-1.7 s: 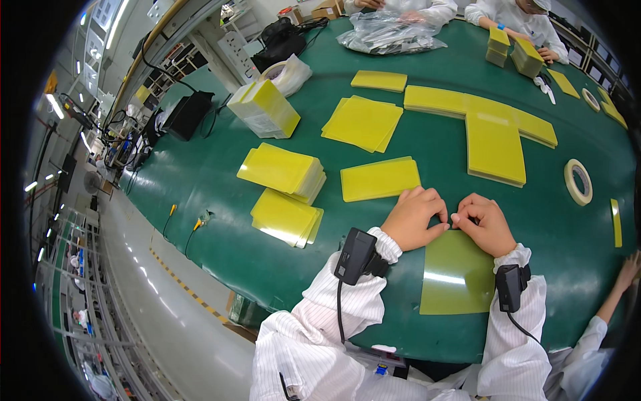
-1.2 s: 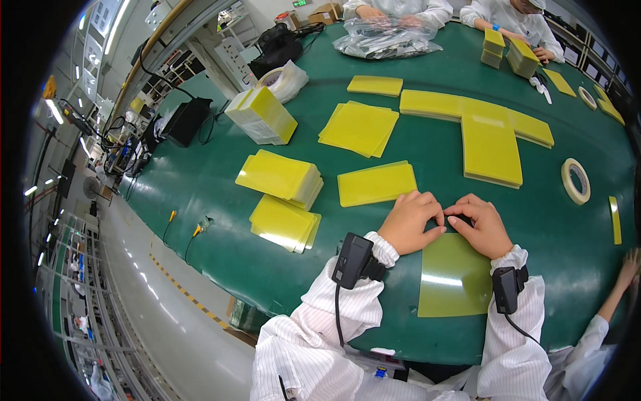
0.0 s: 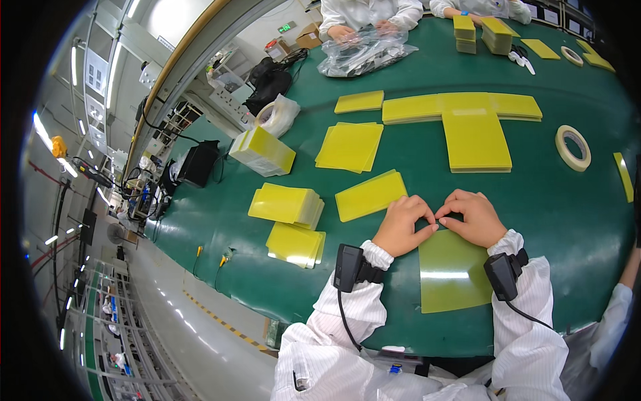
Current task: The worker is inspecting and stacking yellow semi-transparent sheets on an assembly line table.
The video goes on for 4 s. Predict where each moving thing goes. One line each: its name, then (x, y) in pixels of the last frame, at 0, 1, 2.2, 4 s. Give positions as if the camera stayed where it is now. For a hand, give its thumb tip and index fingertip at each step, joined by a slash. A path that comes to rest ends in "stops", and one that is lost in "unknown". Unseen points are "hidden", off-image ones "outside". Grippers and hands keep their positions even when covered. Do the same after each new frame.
left hand: (433, 229)/(430, 222) (431, 231)/(427, 224) (401, 205)/(383, 180) (406, 202)/(371, 179)

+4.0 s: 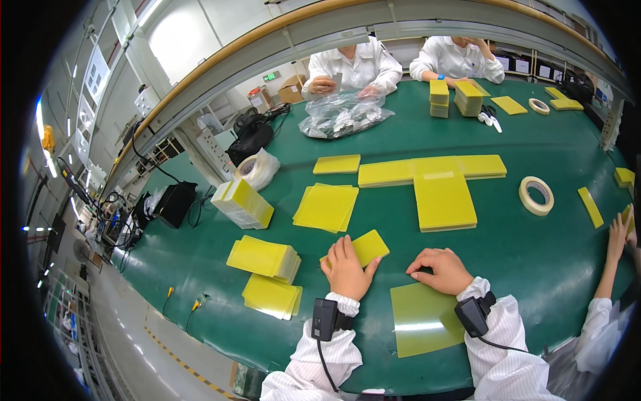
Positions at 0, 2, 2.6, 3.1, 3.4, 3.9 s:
left hand: (378, 260)/(346, 238) (359, 263)/(338, 243) stops

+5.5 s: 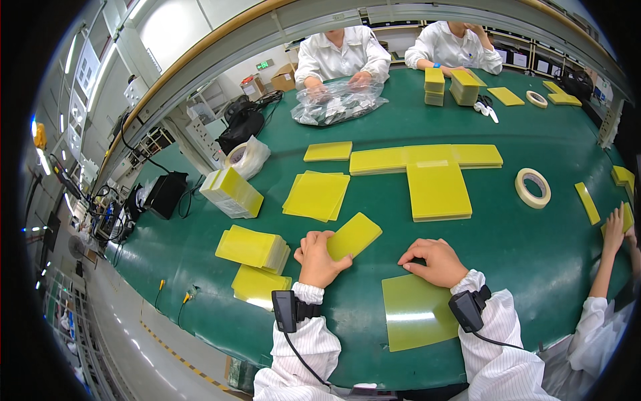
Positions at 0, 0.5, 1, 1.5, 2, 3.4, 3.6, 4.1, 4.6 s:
small stack of yellow rectangular sheets: (353, 238) (351, 236) (349, 232) (347, 229) (347, 229) (396, 254) stops
left hand: (347, 259)/(331, 236) (354, 261)/(330, 234) (353, 258)/(327, 236) (349, 254)/(324, 232) (351, 253)/(323, 232) (399, 278)/(388, 257) (397, 281)/(388, 260) stops

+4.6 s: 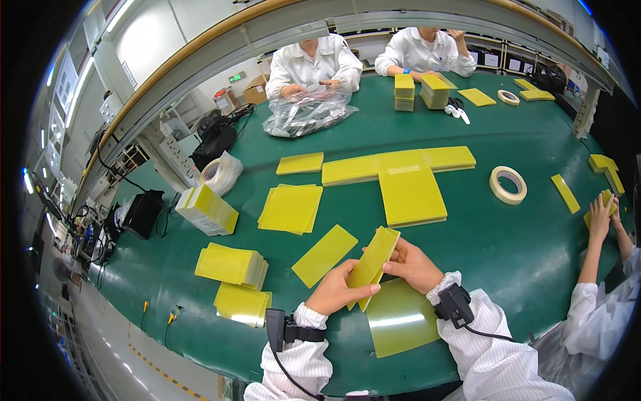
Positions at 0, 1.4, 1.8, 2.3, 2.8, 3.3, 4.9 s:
small stack of yellow rectangular sheets: (373, 264) (381, 268) (388, 261) (387, 263) stops
left hand: (376, 286)/(366, 270) (365, 270)/(369, 261) (349, 260)/(369, 260) (379, 281)/(380, 262) (387, 286)/(380, 267) unknown
right hand: (382, 264)/(375, 236) (386, 258)/(382, 231) (398, 247)/(386, 228) (391, 253)/(385, 228) (388, 258)/(383, 230) (396, 246)/(391, 218) (400, 245)/(395, 219)

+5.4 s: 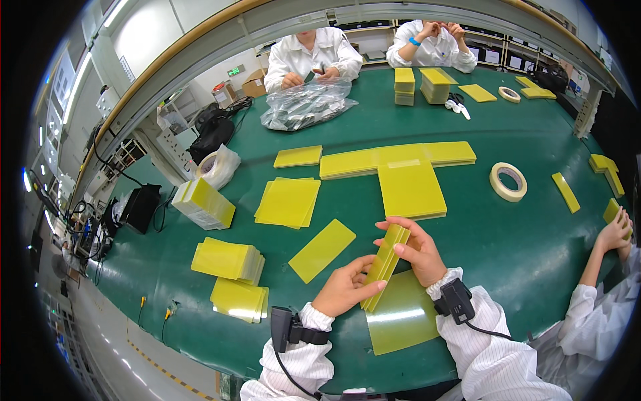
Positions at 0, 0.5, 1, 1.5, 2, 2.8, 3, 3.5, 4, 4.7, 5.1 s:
small stack of yellow rectangular sheets: (386, 265) (385, 264) (388, 255) (380, 251) (373, 246) stops
right hand: (395, 246)/(389, 219) (396, 246)/(391, 219) (401, 239)/(400, 212) (394, 254)/(391, 214) (397, 236)/(395, 222) (401, 228)/(396, 230) (402, 228)/(397, 229) (410, 223)/(400, 231) (407, 225)/(399, 232) (401, 229)/(395, 237) (395, 234)/(393, 238)

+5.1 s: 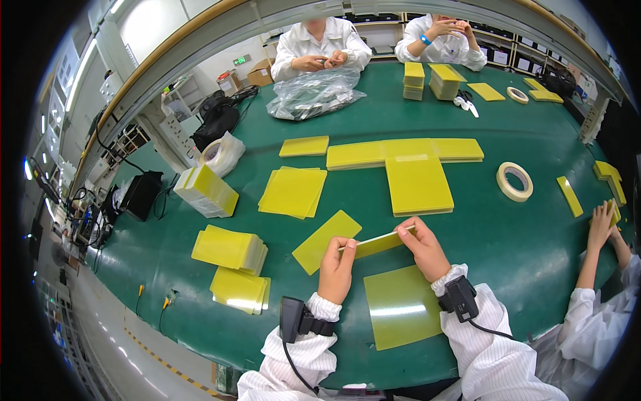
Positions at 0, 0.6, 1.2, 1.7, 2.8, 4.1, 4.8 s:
small stack of yellow rectangular sheets: (377, 243) (383, 244) (383, 244) (383, 244) (390, 242) stops
left hand: (350, 242)/(354, 246) (358, 246)/(361, 252) (358, 245)/(361, 252) (360, 245)/(361, 247) (385, 265)/(391, 236) (377, 256)/(380, 239) (376, 255)/(375, 243)
right hand: (402, 228)/(400, 231) (404, 227)/(404, 232) (417, 219)/(403, 226) (405, 227)/(400, 225) (410, 223)/(411, 231) stops

